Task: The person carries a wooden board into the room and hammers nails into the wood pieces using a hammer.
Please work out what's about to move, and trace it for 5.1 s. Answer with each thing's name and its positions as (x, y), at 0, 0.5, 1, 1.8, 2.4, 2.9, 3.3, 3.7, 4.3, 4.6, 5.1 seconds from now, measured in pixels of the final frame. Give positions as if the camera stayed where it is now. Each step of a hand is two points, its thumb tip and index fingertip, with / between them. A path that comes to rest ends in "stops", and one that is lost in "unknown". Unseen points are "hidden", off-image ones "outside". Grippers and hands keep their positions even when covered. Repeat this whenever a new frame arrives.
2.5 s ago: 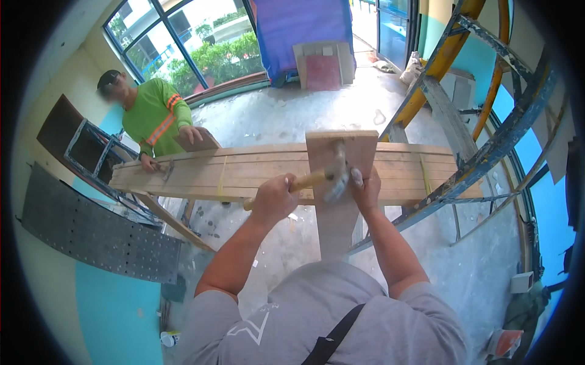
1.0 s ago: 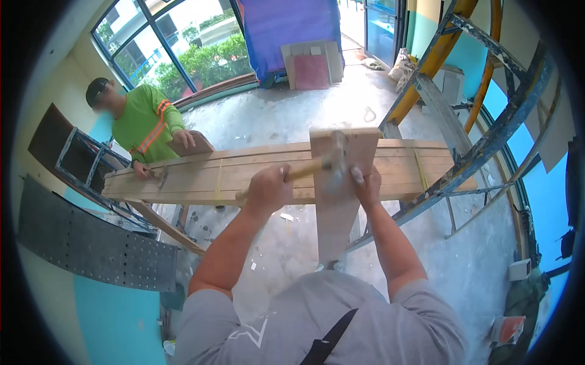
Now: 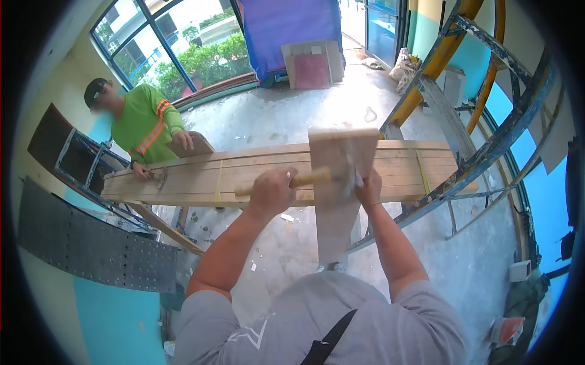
claw hammer with wooden handle: (305, 179) (309, 242) (322, 230) (330, 205) (278, 217) (221, 254) (219, 248) (256, 246) (234, 252) (237, 247) (237, 226)
plywood board: (339, 196) (338, 191) (337, 186) (336, 183) (323, 197) (262, 236) (252, 241) (323, 219) (346, 199) (356, 201) (359, 189)
left hand: (299, 201)/(300, 204) (300, 207)/(299, 209) (312, 211)/(314, 209) (320, 200)/(318, 194) (277, 229)/(274, 225) (239, 259)/(240, 253) (239, 253)/(241, 248) (263, 257)/(261, 255) (237, 264)/(234, 262) (238, 261)/(235, 258) (242, 236)/(239, 230)
right hand: (350, 175)/(354, 170) (347, 175)/(351, 171) (347, 177)/(351, 171) (348, 177)/(349, 174) (331, 194)/(342, 184) (276, 249)/(281, 231) (271, 261)/(269, 244) (334, 233)/(339, 220) (362, 209)/(358, 211) (375, 209)/(369, 210) (373, 145)/(384, 157)

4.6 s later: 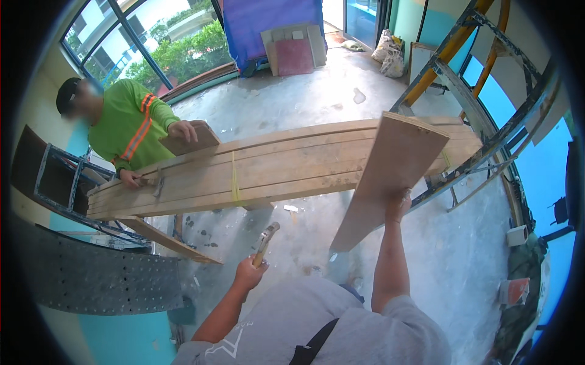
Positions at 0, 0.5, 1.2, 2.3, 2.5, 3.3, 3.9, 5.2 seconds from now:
claw hammer with wooden handle: (263, 248) (264, 224) (310, 125) (284, 133) (283, 136) (285, 136) (288, 136) (272, 77)
plywood board: (384, 181) (390, 168) (372, 166) (378, 174) (379, 176) (382, 177) (384, 180) (379, 174)
left hand: (268, 263)/(262, 261) (274, 235)/(267, 229) (311, 131)/(306, 128) (282, 140)/(276, 138) (281, 143)/(274, 142) (284, 142)/(277, 142) (285, 140)/(277, 141) (273, 95)/(268, 82)
right hand: (405, 187)/(396, 189) (401, 124)/(407, 136) (374, 131)/(385, 148) (350, 133)/(368, 144) (348, 134)/(365, 144) (352, 92)/(350, 105) (333, 112)/(341, 116) (328, 127)/(335, 120)

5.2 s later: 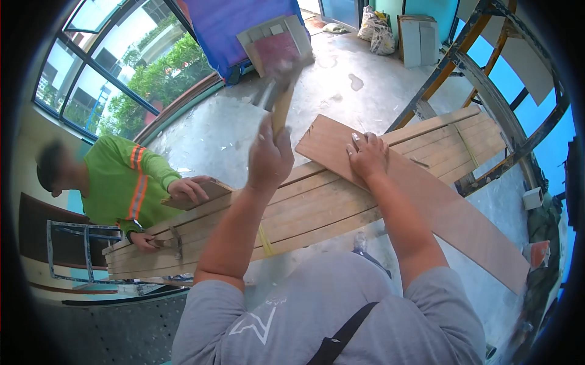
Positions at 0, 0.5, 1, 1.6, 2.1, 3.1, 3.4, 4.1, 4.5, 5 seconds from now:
claw hammer with wooden handle: (280, 111) (258, 123) (281, 141) (259, 127) (276, 112) (259, 145) (254, 131) (288, 157) (290, 146) (281, 125)
left hand: (287, 135)/(275, 118) (274, 137)/(264, 128) (279, 148)/(271, 143) (266, 132)/(261, 134) (283, 129)/(272, 123) (275, 144)/(274, 149) (270, 129)/(271, 138) (296, 158)/(291, 162) (295, 152)/(285, 147) (292, 136)/(287, 139)

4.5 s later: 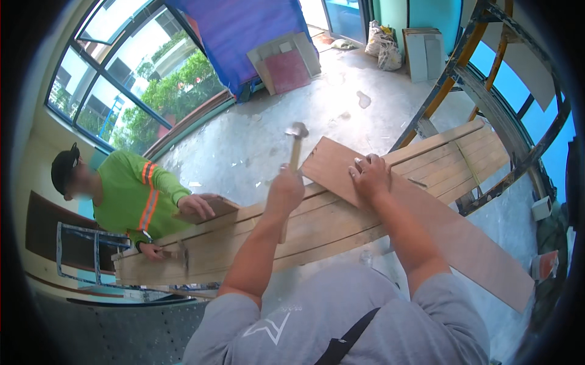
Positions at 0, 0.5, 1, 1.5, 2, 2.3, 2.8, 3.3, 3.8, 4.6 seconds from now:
claw hammer with wooden handle: (292, 168) (284, 148) (287, 148) (293, 173) (301, 180) (309, 207) (279, 240) (256, 286) (222, 278) (266, 221)
plywood board: (418, 213) (419, 213) (421, 212) (419, 209) (422, 213) (414, 205) (403, 206) (402, 239) (383, 252) (386, 255)
left hand: (297, 174)/(288, 169) (294, 159)/(290, 161) (299, 157)/(294, 156) (291, 173)/(284, 173) (310, 184)/(299, 184) (317, 217)/(304, 212) (287, 250)/(273, 223) (241, 283)/(257, 272) (251, 287)/(241, 280) (276, 228)/(265, 225)

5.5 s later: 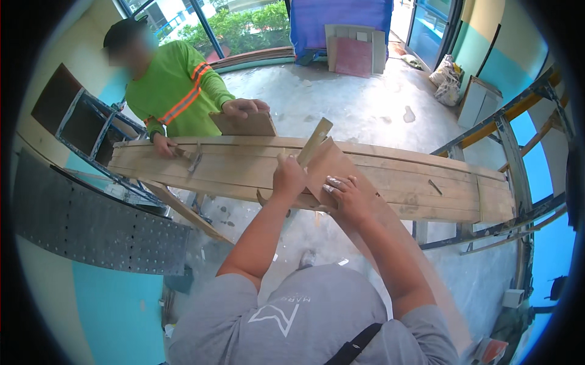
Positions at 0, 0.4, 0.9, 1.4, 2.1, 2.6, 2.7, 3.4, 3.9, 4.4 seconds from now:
claw hammer with wooden handle: (302, 162) (301, 169) (301, 159) (306, 158) (275, 115) (302, 118) (301, 117) (324, 117) (318, 122) (352, 134)
plywood board: (379, 228) (374, 223) (372, 223) (364, 219) (364, 212) (361, 213) (362, 212) (355, 213) (349, 207) (349, 206)
left hand: (305, 170)/(295, 164) (307, 174)/(297, 167) (303, 168)/(293, 162) (310, 167)/(301, 162) (291, 101)/(283, 102) (309, 100)/(301, 99) (308, 100)/(300, 98) (333, 113)/(327, 110) (242, 60)/(287, 53) (334, 87)/(356, 88)
right hand: (324, 207)/(326, 186) (320, 201)/(326, 179) (315, 197)/(323, 168) (317, 194)/(328, 164) (316, 193)/(336, 164) (319, 190)/(339, 161) (320, 189)/(340, 161) (325, 178)/(346, 158) (320, 151)/(326, 149) (323, 152)/(328, 145)

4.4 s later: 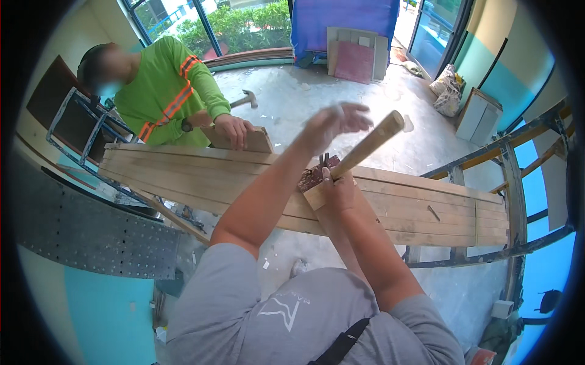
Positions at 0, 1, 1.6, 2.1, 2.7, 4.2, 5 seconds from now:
claw hammer with wooden handle: (356, 155) (287, 170) (299, 145) (311, 142) (327, 143) (298, 155) (295, 155)
left hand: (346, 112)/(368, 113) (294, 128)/(294, 138) (306, 110)/(302, 116) (331, 120)/(326, 118) (351, 135)/(349, 132) (266, 141)/(275, 145) (281, 155)/(285, 155)
right hand: (324, 173)/(330, 165) (321, 177)/(321, 176) (329, 173)/(329, 173) (331, 173)/(331, 172) (333, 172)/(334, 172) (339, 167)/(337, 163) (341, 168)/(341, 164)

